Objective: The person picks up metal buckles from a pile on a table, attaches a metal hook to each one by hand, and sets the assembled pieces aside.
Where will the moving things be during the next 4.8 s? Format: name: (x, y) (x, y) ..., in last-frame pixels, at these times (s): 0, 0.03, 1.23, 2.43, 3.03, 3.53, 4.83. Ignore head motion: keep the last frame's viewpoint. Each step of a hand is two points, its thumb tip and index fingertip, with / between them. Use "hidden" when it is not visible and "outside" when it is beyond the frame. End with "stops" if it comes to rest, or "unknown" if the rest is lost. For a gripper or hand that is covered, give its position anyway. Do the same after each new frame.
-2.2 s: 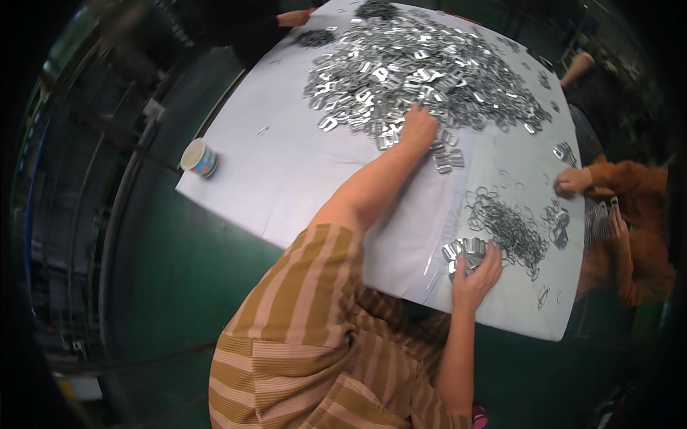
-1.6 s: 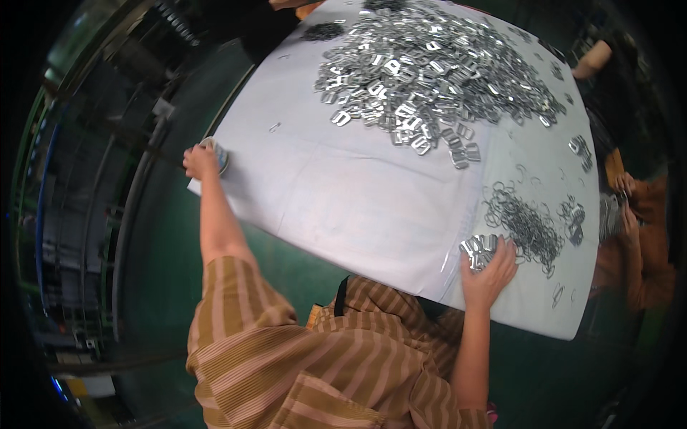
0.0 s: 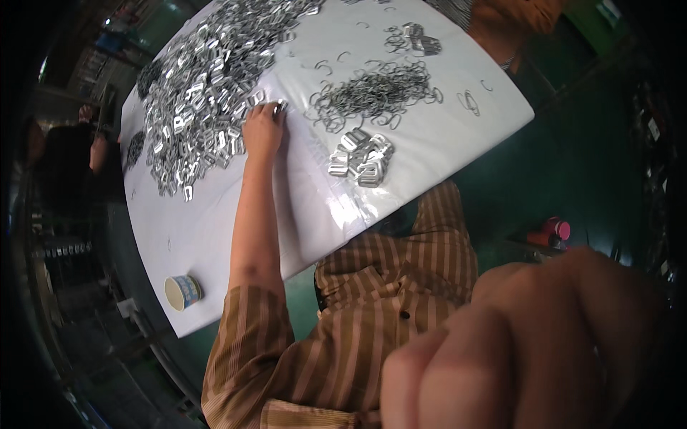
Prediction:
stack of metal buckles: (276, 109) (276, 113) (277, 153) (271, 139) (320, 162) (299, 173) (325, 168)
left hand: (282, 113)/(276, 105) (281, 115)/(275, 109) (282, 162)/(273, 146) (272, 137)/(265, 131) (328, 171)/(321, 148) (299, 184)/(300, 160) (333, 175)/(327, 157)
right hand: (577, 419)/(540, 419) (577, 427)/outside (546, 177)/(511, 164) (359, 199)/(374, 136) (359, 200)/(373, 137) unknown

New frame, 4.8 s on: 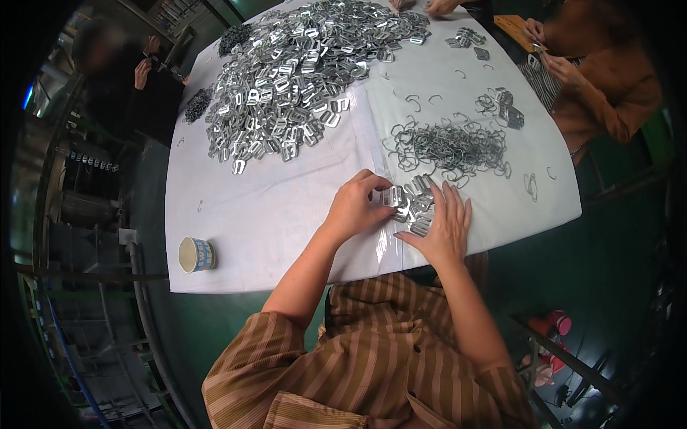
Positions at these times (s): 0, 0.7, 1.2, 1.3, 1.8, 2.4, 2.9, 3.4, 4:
small heap of metal buckles: (414, 204) (414, 204) (414, 204) (416, 204) (426, 205) (395, 208) (372, 217) stops
stack of metal buckles: (381, 197) (461, 132) (501, 98) stops
left hand: (387, 207)/(387, 188) (377, 205)/(363, 177) (501, 108)/(492, 93) (507, 106)/(499, 90) (406, 197)/(411, 188) (391, 170)/(395, 165) (379, 155)/(379, 153) (366, 178)/(369, 178) (377, 174)/(379, 173)
right hand: (401, 235)/(436, 184) (399, 239)/(434, 188) (391, 235)/(425, 187) (390, 234)/(426, 187) (396, 233)/(433, 183) (385, 228)/(415, 188) (406, 197)/(422, 187) (405, 178)/(414, 173) (398, 179)/(403, 151)

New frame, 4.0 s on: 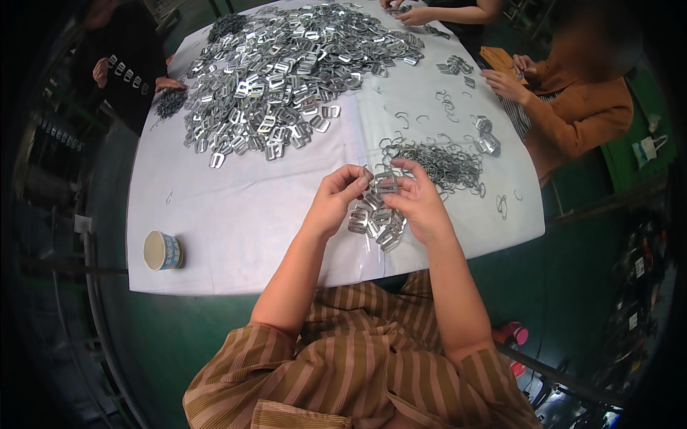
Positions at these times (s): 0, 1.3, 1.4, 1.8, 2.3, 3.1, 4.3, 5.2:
chain of metal buckles and hooks: (384, 183) (376, 203) (384, 204) (406, 191) (425, 175) (392, 167) (401, 154) (443, 144)
left hand: (368, 183)/(370, 182) (360, 193)/(360, 191) (368, 203)/(367, 200) (391, 199)/(391, 193) (378, 140)/(378, 141) (382, 172)/(376, 167) (400, 166)/(393, 163) (385, 155)/(381, 152)
right hand: (388, 190)/(393, 164) (384, 211)/(397, 210) (391, 203)/(399, 202) (416, 194)/(419, 191) (436, 177)/(438, 171) (399, 178)/(403, 171) (407, 154)/(408, 150) (449, 143)/(449, 141)

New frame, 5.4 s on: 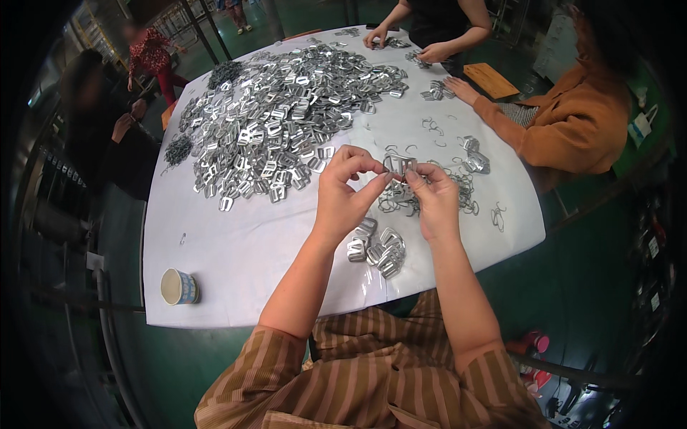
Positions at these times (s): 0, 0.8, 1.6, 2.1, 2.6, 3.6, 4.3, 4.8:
chain of metal buckles and hooks: (399, 174) (347, 195) (374, 193) (391, 190) (484, 231) (450, 306) (437, 306) (427, 309)
stack of metal buckles: hidden hidden hidden hidden hidden (328, 220) (345, 216) (334, 237)
left hand: (386, 179)/(379, 174) (335, 176)/(330, 171) (355, 215)/(354, 209) (381, 208)/(377, 190) (327, 189)/(324, 173) (374, 231)/(374, 218) (360, 217)/(340, 208) (334, 247)/(325, 231)
right hand: (408, 172)/(408, 168) (367, 196)/(367, 191) (376, 185)/(374, 177) (400, 185)/(401, 176) (513, 224)/(513, 211) (459, 311)/(461, 298) (447, 311)/(446, 303) (439, 314)/(439, 304)

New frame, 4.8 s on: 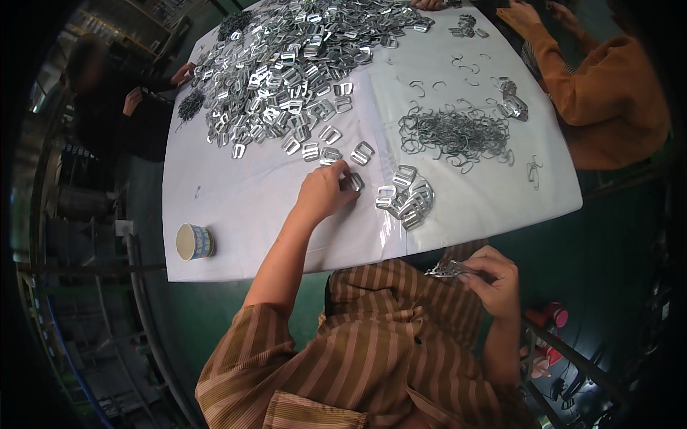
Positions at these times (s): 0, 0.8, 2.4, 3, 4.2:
stack of metal buckles: (352, 181) (365, 152) (333, 160) (444, 115) (501, 98)
left hand: (353, 192)/(343, 174) (370, 160)/(366, 142) (345, 165)/(324, 154) (443, 126)/(433, 112) (332, 161)/(312, 153)

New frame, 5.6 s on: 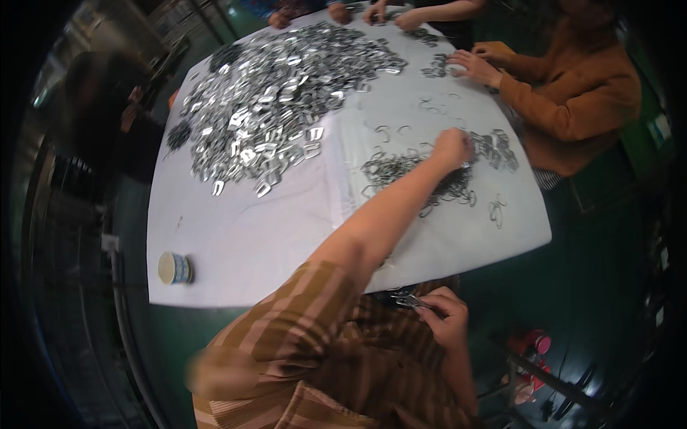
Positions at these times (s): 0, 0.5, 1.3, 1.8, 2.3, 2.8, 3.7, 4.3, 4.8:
chain of metal buckles and hooks: (409, 300) (404, 299) (396, 302) (401, 304) (393, 302) (396, 300) (397, 302) (399, 301) (394, 300)
stack of metal buckles: hidden (293, 151) (296, 178) (291, 187) (311, 192) (311, 192) (311, 192) (310, 192) (323, 187)
left hand: (468, 154)/(467, 148) (300, 158)/(297, 152) (308, 182)/(296, 175) (294, 187)/(277, 183) (290, 180)/(277, 168) (294, 178)/(286, 172) (274, 202)/(268, 189) (307, 195)/(306, 201) (336, 191)/(322, 182)
right hand: (417, 309)/(420, 300) (412, 304)/(412, 298) (405, 311)/(407, 303) (407, 312)/(409, 301) (405, 312)/(407, 302) (407, 311)/(409, 301) (408, 311)/(410, 302) (409, 311)/(412, 302) (398, 310)/(400, 301)

